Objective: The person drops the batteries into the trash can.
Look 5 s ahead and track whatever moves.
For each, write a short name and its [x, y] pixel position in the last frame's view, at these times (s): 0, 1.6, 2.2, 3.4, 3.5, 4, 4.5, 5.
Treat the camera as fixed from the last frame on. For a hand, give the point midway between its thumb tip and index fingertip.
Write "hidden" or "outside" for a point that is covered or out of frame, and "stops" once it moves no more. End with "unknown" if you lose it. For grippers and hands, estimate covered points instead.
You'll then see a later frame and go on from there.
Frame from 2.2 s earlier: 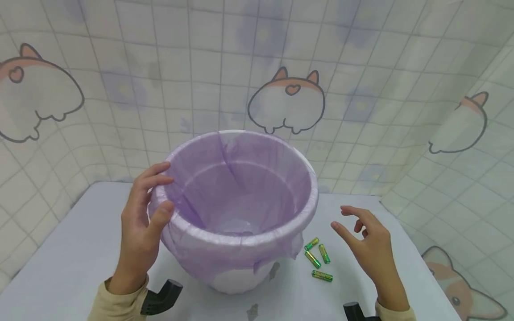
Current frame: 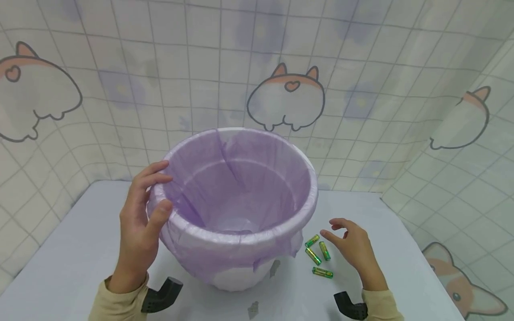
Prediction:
green and gold battery: [312, 241] [312, 241] [312, 240] [312, 233] [313, 232] [313, 228] [314, 226] [316, 223]
right hand: [321, 224] [310, 236] [309, 236] [309, 230] [309, 229] [308, 227] [309, 225] [313, 222]

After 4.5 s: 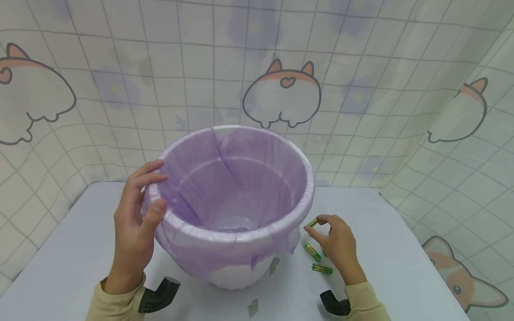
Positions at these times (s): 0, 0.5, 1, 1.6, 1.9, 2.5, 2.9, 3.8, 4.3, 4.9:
green and gold battery: [312, 223] [315, 220] [318, 216] [320, 213] [319, 213] [326, 207] [330, 204] [330, 193] [329, 184] [317, 179]
right hand: [308, 222] [311, 219] [314, 216] [317, 214] [317, 213] [325, 206] [328, 204] [330, 193] [329, 183] [318, 179]

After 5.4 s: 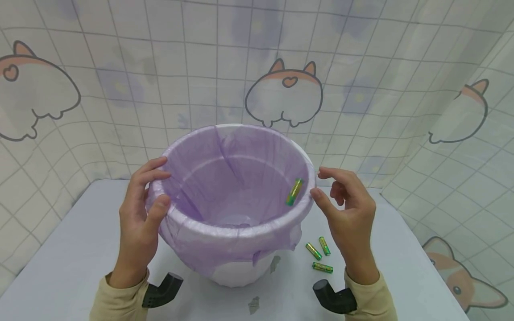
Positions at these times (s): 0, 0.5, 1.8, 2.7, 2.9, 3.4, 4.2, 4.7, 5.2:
right hand: [314, 180] [320, 185] [336, 200] [342, 212] [342, 217] [337, 227] [328, 245] [324, 251] [321, 257]

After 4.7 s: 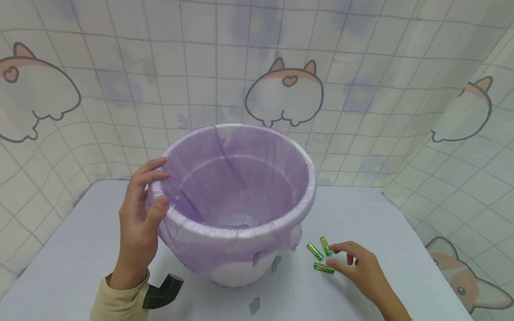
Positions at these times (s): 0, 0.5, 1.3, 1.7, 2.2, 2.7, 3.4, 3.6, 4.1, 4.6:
green and gold battery: [324, 268] [324, 268] [324, 268] [324, 268] [324, 266] [324, 261] [326, 256] [327, 252] [328, 246] [329, 241]
right hand: [325, 251] [322, 257] [321, 263] [320, 266] [320, 263] [320, 260] [323, 254] [322, 250] [324, 245] [325, 240]

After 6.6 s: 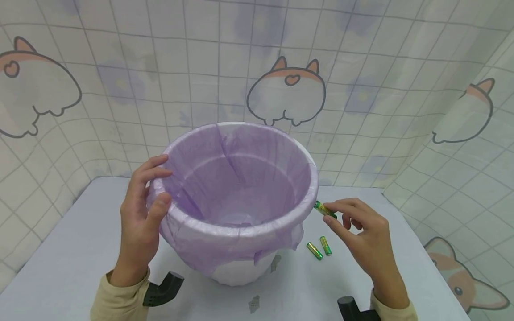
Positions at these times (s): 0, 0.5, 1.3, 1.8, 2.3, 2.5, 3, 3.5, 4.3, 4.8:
green and gold battery: [325, 210] [329, 203] [330, 194] [329, 187] [318, 182] [314, 180] [307, 184] [306, 184] hidden hidden
right hand: [322, 212] [326, 206] [328, 198] [326, 190] [316, 185] [311, 185] [308, 184] [307, 183] [318, 185] [324, 189]

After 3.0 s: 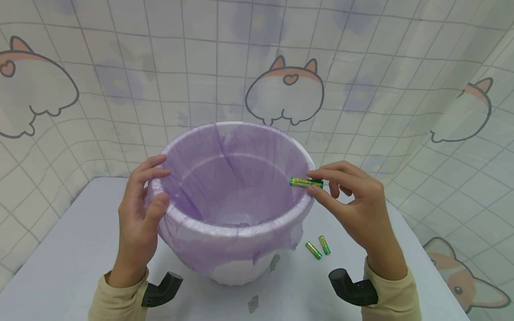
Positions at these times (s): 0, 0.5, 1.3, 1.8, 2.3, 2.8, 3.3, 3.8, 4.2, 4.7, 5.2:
right hand: [307, 183] [305, 182] [317, 184] [323, 188] [328, 193] [333, 200] [336, 205] [336, 210] stops

